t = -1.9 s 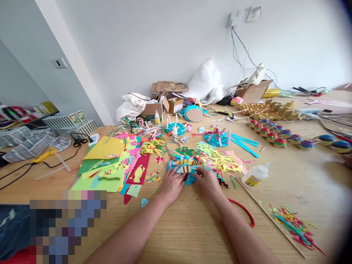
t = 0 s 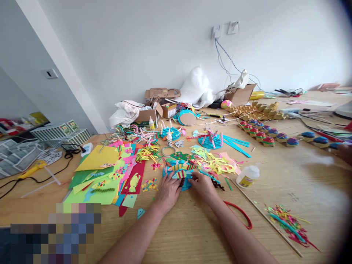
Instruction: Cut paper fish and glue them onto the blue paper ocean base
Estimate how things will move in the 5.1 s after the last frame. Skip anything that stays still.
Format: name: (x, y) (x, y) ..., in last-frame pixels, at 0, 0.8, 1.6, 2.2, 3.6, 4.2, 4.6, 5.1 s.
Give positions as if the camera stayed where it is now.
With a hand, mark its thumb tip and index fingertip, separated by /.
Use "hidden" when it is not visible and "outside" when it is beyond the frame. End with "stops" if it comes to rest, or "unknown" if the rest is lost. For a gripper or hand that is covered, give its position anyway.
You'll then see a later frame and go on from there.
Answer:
right hand: (190, 180)/(188, 179) (191, 178)/(189, 178) (195, 192)/(194, 193) (174, 262)/(177, 260) (171, 262)/(175, 259) (173, 258)/(175, 257) stops

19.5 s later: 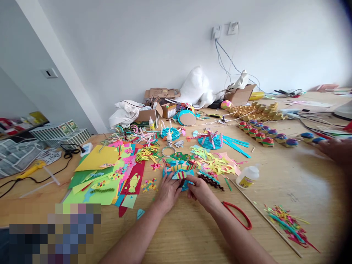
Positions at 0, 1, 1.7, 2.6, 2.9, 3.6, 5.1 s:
right hand: (188, 186)/(177, 180) (186, 190)/(179, 187) unknown

